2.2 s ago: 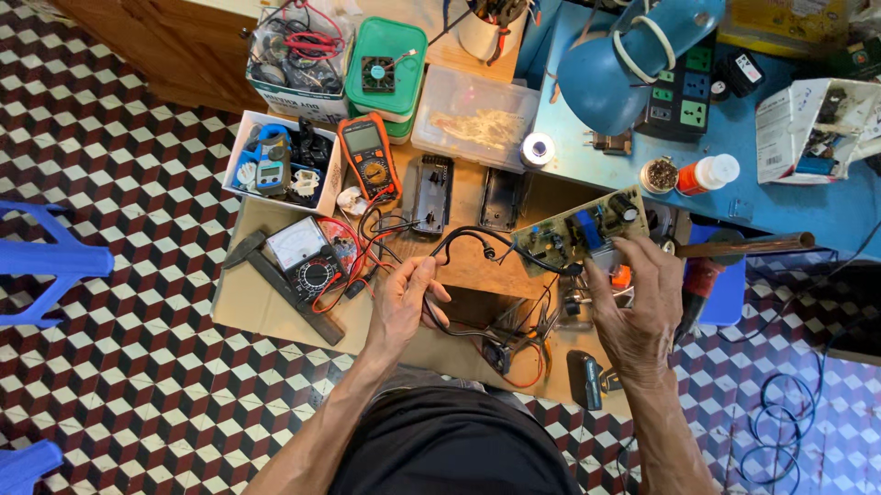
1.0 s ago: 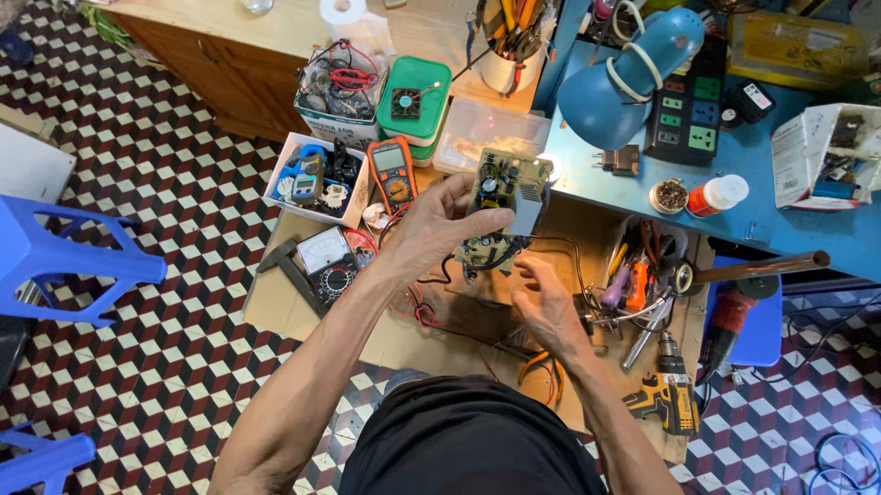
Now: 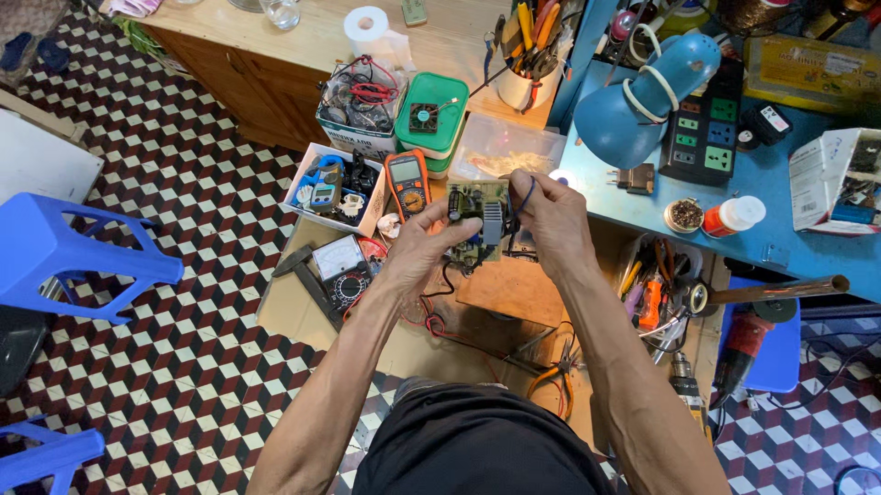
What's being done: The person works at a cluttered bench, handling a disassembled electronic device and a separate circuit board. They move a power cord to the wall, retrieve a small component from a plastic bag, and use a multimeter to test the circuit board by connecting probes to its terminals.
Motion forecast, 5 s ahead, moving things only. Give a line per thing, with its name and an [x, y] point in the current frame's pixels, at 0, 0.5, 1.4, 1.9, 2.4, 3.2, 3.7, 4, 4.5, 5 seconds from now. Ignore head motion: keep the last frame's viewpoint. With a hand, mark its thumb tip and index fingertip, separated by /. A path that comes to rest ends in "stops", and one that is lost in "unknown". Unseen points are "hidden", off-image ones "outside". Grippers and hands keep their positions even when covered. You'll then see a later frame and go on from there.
circuit board: [476, 220] [442, 202] hidden hidden outside [206, 147] [245, 158] [316, 113] [416, 144] [453, 198]
black power cord with plug: [520, 252] [464, 248] [509, 155] [676, 111] [559, 168] [465, 194] [538, 320] [447, 357] [502, 280] [518, 275]
black output cable: [440, 289] [440, 289] hidden hidden [630, 210] [368, 231] [395, 232] [390, 231] [405, 274] [438, 286]
left hand: [471, 226]/[475, 203] [437, 197]/[441, 190] unknown
right hand: [521, 173]/[506, 180] [515, 200]/[503, 170] [570, 195]/[576, 196] [680, 183]/[689, 185] [509, 230]/[480, 223] [597, 176]/[562, 175] [587, 311]/[563, 300] [475, 473]/[461, 441] [469, 364]/[480, 332] [572, 299]/[570, 269]

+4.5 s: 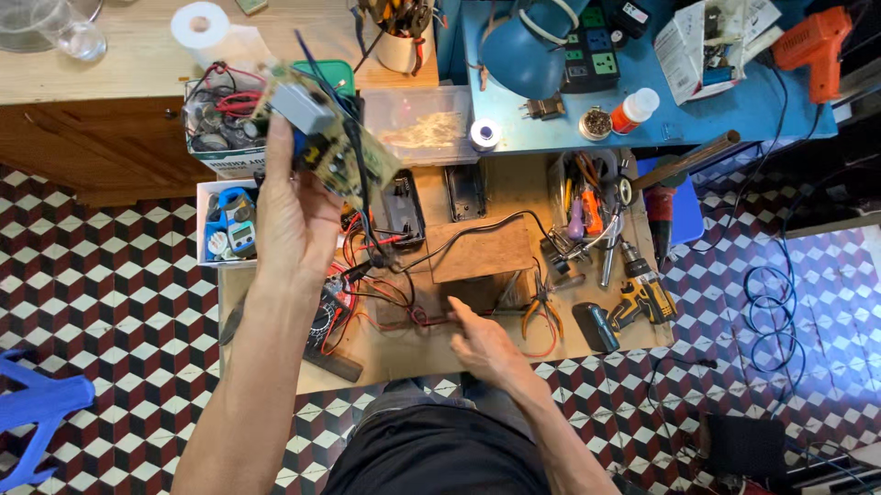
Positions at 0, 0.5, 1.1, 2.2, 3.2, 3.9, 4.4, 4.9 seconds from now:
circuit board: [328, 135] [394, 173] [465, 243] [486, 245] stops
black power cord with plug: [461, 237] [457, 232] [565, 313] [570, 317] [580, 265] [589, 276] [579, 207] [552, 278]
black output cable: [379, 268] [411, 266] [418, 276] stops
helping-hands magnifier stand: [599, 234] [599, 234] [599, 234] [599, 234] [619, 232] [637, 216] [662, 211] [657, 181]
left hand: [278, 130]/[304, 116] [353, 153]/[368, 157] [455, 224]/[457, 232] [473, 232]/[462, 213] [568, 288]/[557, 287] [585, 288]/[586, 281] [566, 224]/[574, 226] [606, 313]/[618, 302]
right hand: [456, 327]/[452, 294] [514, 231]/[501, 205] [641, 299]/[627, 295] [629, 314]/[615, 304] [612, 249]/[604, 250] [608, 245]/[602, 238] [620, 245]/[606, 246] [629, 214]/[619, 218]

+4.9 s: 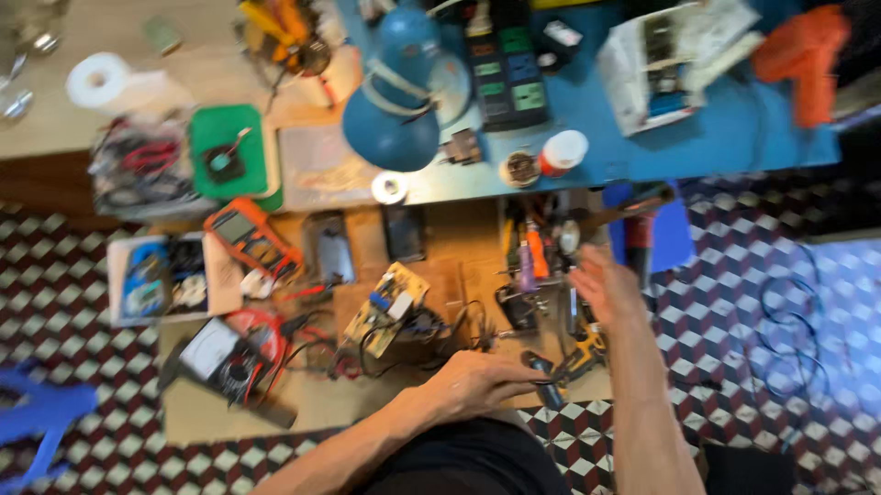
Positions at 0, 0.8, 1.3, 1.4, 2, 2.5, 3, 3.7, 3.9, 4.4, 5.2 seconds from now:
circuit board: [387, 308] [387, 308] [392, 287] [391, 288] [386, 298] [386, 298] [386, 298] [386, 298] [392, 291] [400, 280] [385, 276]
black power cord with plug: [475, 344] [558, 374] [570, 346] [578, 347] [637, 345] [634, 395] [584, 406] [574, 406] [569, 406] [565, 406] [551, 258]
helping-hands magnifier stand: [551, 272] [487, 364] stops
left hand: [529, 391]/[547, 376] [434, 334]/[429, 321] [405, 309]/[396, 306] [415, 321]/[406, 315] [460, 351]/[458, 318] [510, 342]/[504, 310] [462, 343]/[458, 323] [416, 342]/[401, 330] [407, 323]/[366, 282] [401, 319]/[374, 262] [535, 263]/[554, 261]
right hand: [595, 252]/[590, 251] [597, 259]/[594, 270] [607, 245]/[603, 247] [623, 243]/[616, 243] [698, 291]/[686, 287] [678, 358]/[664, 347] [621, 355]/[603, 342] [596, 331]/[578, 320] [583, 325]/[571, 313] [579, 319]/[567, 327] [565, 275]/[573, 253]

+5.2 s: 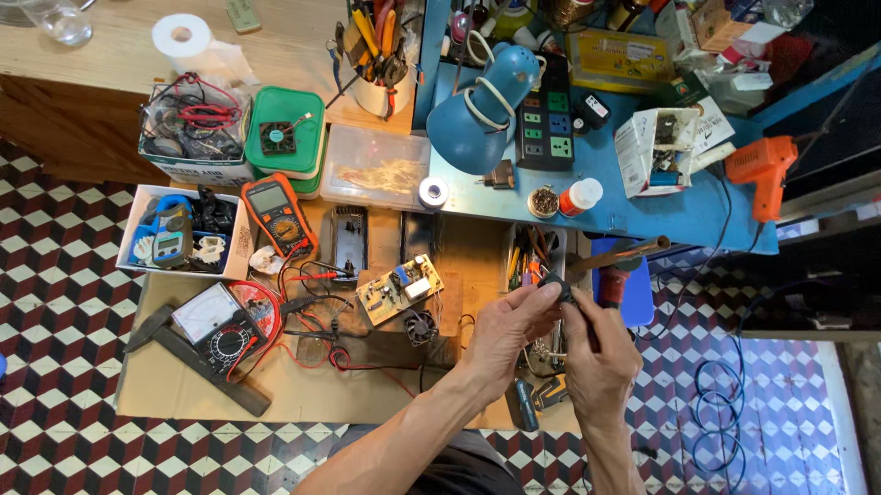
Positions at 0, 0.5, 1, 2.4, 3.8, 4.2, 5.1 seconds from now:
black power cord with plug: [557, 292] [606, 239] [602, 231] [597, 218] [580, 226] stops
left hand: [544, 293]/[557, 295] [545, 242]/[552, 242] [510, 292]/[514, 286] [544, 217]/[539, 181] [546, 220]/[541, 188] [554, 204]/[543, 175] [554, 196]/[541, 164]
right hand: [569, 308]/[577, 289] [557, 257]/[569, 228] [558, 129]/[564, 133] [542, 140]/[552, 150] [534, 150]/[547, 148] [511, 117]/[518, 124] [506, 112]/[517, 118]

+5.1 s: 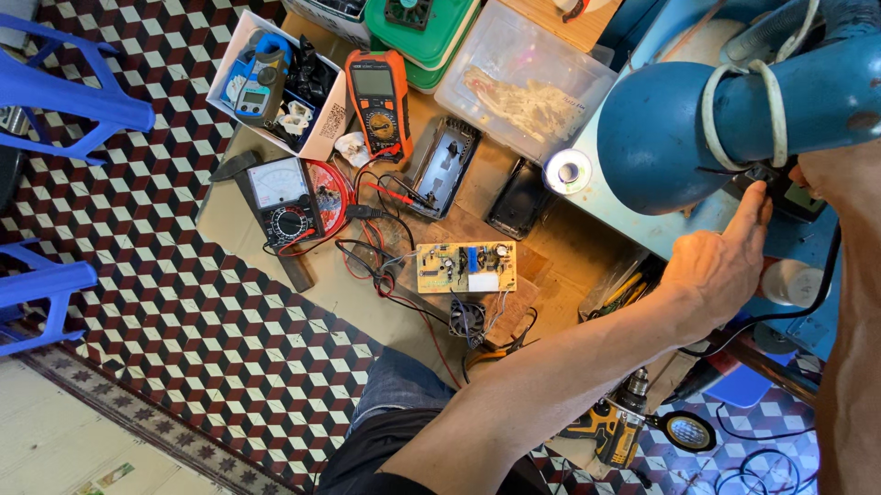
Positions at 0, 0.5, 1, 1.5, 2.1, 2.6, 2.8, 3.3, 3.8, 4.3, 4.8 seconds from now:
black power cord with plug: [771, 318] [821, 291] [552, 364] [613, 460] stops
small black cooling fan: [467, 318] [467, 318] [467, 318] [467, 318] [467, 318] [467, 318] [467, 318] [492, 327] [492, 311] [492, 311] [489, 322]
black output cable: [369, 252] [369, 252] [369, 252] [369, 252] [391, 274] [383, 263] [383, 263] [387, 263] [374, 270] stops
left hand: [752, 249]/[769, 191] [770, 275]/[781, 209] [500, 384]/[512, 368] [397, 281]/[385, 257] [414, 266]/[408, 254] [396, 256]/[392, 248] [396, 255]/[394, 246] [398, 260]/[396, 246] [397, 252]/[395, 239] [392, 256]/[390, 245] [390, 264]/[388, 253]
right hand: [773, 76]/[783, 92] [793, 76]/[805, 91] unknown

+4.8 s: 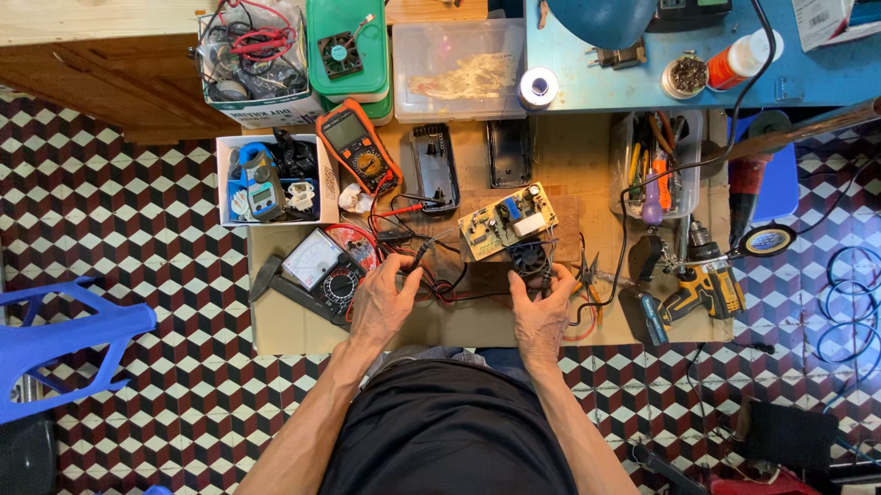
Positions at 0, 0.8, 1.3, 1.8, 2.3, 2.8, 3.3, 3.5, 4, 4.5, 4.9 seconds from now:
circuit board: [507, 220] [514, 216] [519, 202] [532, 236] [538, 257] [527, 222] [523, 240] [523, 238] [523, 231] stops
black power cord with plug: [709, 161] [708, 165] [703, 167] [697, 166] [661, 158] [646, 152] [645, 155] [653, 155] [656, 159] [625, 179] [625, 179]
black output cable: [417, 256] [418, 237] [418, 208] [425, 232] [439, 266] [423, 224] [422, 259] [423, 254] [428, 253] [420, 263] [420, 263]
left hand: [419, 272]/[410, 266] [430, 238]/[425, 223] [431, 211]/[427, 197] [438, 234]/[434, 221] [441, 248]/[433, 245] [435, 221]/[428, 214] [429, 260]/[423, 249] [430, 258]/[426, 244] [436, 257]/[430, 235] [416, 247]/[417, 234] [498, 291]/[478, 304]
right hand: [513, 277]/[550, 268] [583, 274]/[586, 271] [613, 250]/[614, 244] [648, 272]/[651, 255] [648, 245]/[642, 241] [608, 180]/[610, 181] [582, 194]/[586, 190] [592, 201]/[598, 189] [612, 214]/[630, 188] [647, 273]/[642, 263] [601, 284]/[587, 305]

